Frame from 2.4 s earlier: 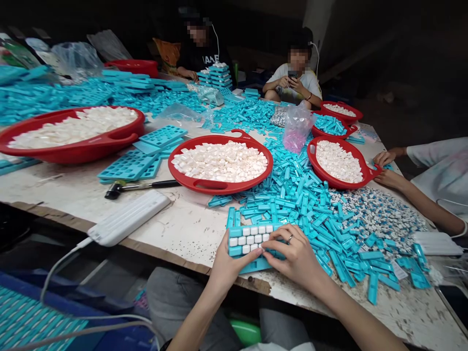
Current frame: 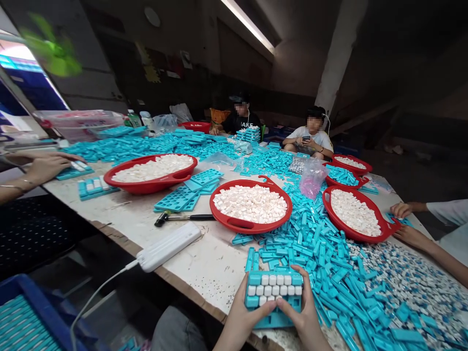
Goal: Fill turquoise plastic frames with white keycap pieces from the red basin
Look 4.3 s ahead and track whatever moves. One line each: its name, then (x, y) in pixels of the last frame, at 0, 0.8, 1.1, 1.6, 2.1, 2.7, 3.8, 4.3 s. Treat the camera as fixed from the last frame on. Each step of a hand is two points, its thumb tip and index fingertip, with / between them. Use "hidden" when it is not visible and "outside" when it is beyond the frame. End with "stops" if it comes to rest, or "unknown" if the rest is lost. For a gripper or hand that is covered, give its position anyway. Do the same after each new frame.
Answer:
white keycap: (271, 299) (274, 288) (272, 286) (272, 291) (278, 288) (280, 292) (280, 294) (277, 288)
small key switch: hidden hidden hidden hidden (339, 251) (288, 291) (289, 289) hidden
left hand: (274, 298)/(266, 270) (272, 283)/(262, 267) (270, 282)/(261, 266) (265, 285)/(258, 261) (271, 285)/(262, 261) (274, 285)/(267, 263) (271, 286)/(262, 264) (266, 283)/(257, 263)
right hand: (282, 295)/(293, 267) (313, 271)/(312, 258) (368, 246)/(369, 247) (363, 245)/(368, 250) (341, 256)/(342, 253) (296, 296)/(287, 290) (294, 287)/(287, 282) (260, 209)/(255, 210)

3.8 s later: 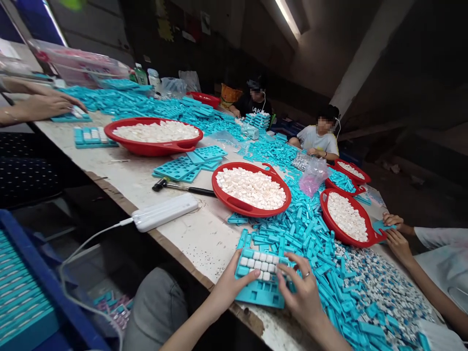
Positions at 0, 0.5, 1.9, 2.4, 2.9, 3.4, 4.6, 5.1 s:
turquoise keyboard frame: (263, 278) (260, 272) (260, 273) (264, 273) stops
white keycap: (266, 276) (264, 271) (265, 272) (269, 272) stops
white keycap: hidden hidden (284, 268) (284, 270) (286, 274) (284, 279) (280, 274) (278, 275)
left hand: (260, 267)/(253, 247) (255, 263)/(248, 245) (260, 267)/(251, 249) (252, 266)/(254, 247) (273, 268)/(260, 255) (272, 266)/(265, 256) (273, 267)/(265, 257) (279, 273)/(270, 262)
right hand: (282, 272)/(275, 266) (258, 195)/(254, 195) (283, 275)/(284, 266) (281, 272)/(285, 268) (284, 277)/(287, 272) (281, 281)/(285, 275) (279, 276)/(281, 273) (280, 280)/(281, 271)

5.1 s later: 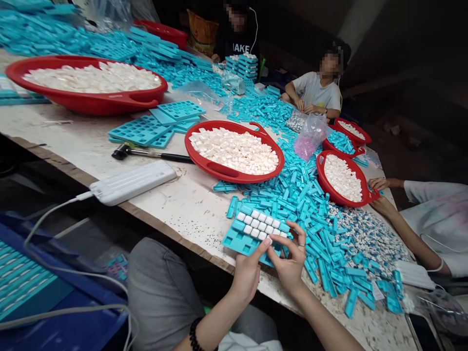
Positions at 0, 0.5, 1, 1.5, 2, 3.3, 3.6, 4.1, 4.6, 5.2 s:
white keycap: (262, 236) (263, 237) (262, 238) (263, 240) (260, 240) (257, 233) (253, 233) (260, 230) stops
white keycap: (269, 239) (270, 240) (270, 241) (271, 242) (267, 244) (265, 235) (260, 234) (267, 232) stops
small key switch: hidden hidden hidden hidden hidden hidden hidden (312, 221) (276, 239) (277, 241)
left hand: (270, 238)/(262, 227) (269, 242)/(259, 226) (254, 234)/(253, 223) (251, 235)/(249, 223) (250, 233)/(249, 224) (256, 233)/(249, 220) (262, 238)/(249, 221) (270, 242)/(256, 221) (270, 240)/(261, 224) (270, 242)/(260, 226)
right hand: (271, 243)/(272, 235) (267, 241)/(281, 219) (267, 244)/(282, 223) (269, 240)/(282, 224) (272, 244)/(281, 225) (344, 225)/(343, 224) (346, 224)/(346, 218) (314, 224)/(312, 222) (279, 244)/(276, 240) (281, 245)/(276, 241)

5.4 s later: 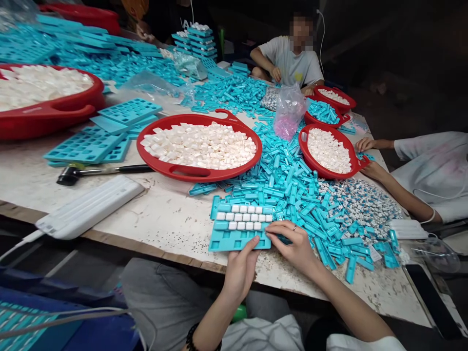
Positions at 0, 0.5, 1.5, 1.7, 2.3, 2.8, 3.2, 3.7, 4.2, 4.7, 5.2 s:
turquoise keycap: hidden hidden hidden hidden hidden hidden hidden (284, 187) (287, 192) (265, 206) (266, 213)
right hand: (270, 235)/(264, 233) (270, 235)/(263, 233) (275, 234)/(286, 235) (277, 233)/(290, 237) (274, 234)/(287, 241) (277, 223)/(271, 218) (286, 202)/(279, 192) (281, 189)/(282, 187) (285, 192)/(291, 196) (262, 213)/(264, 204) (264, 220)/(263, 205)

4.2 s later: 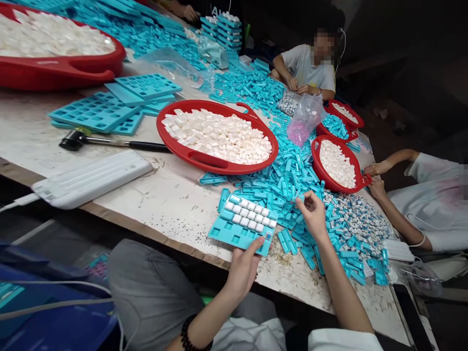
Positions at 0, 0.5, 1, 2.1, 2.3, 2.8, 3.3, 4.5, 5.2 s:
white keycap: (252, 224) (252, 224) (254, 225) (243, 225) (244, 225) (243, 226) (242, 225) (244, 226) (253, 224)
white keycap: (260, 227) (259, 227) (262, 228) (251, 226) (252, 226) (250, 229) (250, 227) (252, 228) (260, 228)
turquoise keycap: (298, 198) (278, 208) (278, 215) (264, 231) (264, 231) (265, 233) (263, 233) (262, 233) (268, 233)
left hand: (264, 235)/(251, 219) (262, 234)/(248, 216) (263, 235)/(251, 216) (260, 232)/(243, 214) (264, 234)/(244, 214) (260, 235)/(246, 220) (251, 229)/(248, 218) (262, 235)/(244, 217) (269, 236)/(245, 219)
right hand: (297, 198)/(301, 203) (275, 215)/(276, 206) (275, 221)/(276, 206) (261, 241)/(264, 225) (263, 240)/(264, 226) (261, 246)/(265, 231) (260, 244)/(265, 228) (255, 253)/(270, 208) (267, 230)/(269, 209)

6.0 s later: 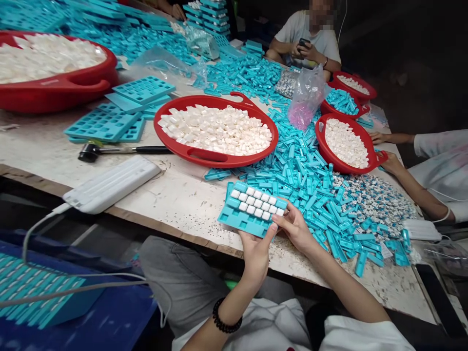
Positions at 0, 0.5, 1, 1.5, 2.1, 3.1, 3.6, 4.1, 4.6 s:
turquoise keyboard frame: (252, 210) (254, 207) (253, 207) (263, 209) (262, 210) (249, 241) (260, 237) (269, 239) (268, 229)
white keycap: (258, 213) (260, 209) (258, 209) (262, 206) (260, 206) (257, 238) (268, 235) (271, 235) (269, 225)
white keycap: (266, 215) (267, 212) (265, 213) (267, 210) (265, 210) (264, 240) (274, 237) (277, 237) (276, 227)
turquoise keycap: hidden hidden hidden hidden hidden (273, 245) (283, 244) (285, 242) (284, 230)
small key switch: hidden hidden hidden hidden hidden hidden hidden (352, 197) (328, 200)
left hand: (275, 222)/(249, 206) (280, 224)/(250, 202) (278, 224)/(259, 206) (279, 223)/(270, 209) (280, 224)/(271, 212) (282, 260)/(272, 241) unknown
right hand: (272, 217)/(272, 202) (273, 217)/(276, 199) (273, 215)/(273, 200) (275, 213)/(281, 195) (274, 216)/(278, 193) (360, 196)/(358, 194) (357, 196)/(355, 197) (354, 197)/(352, 196) (330, 201)/(327, 200)

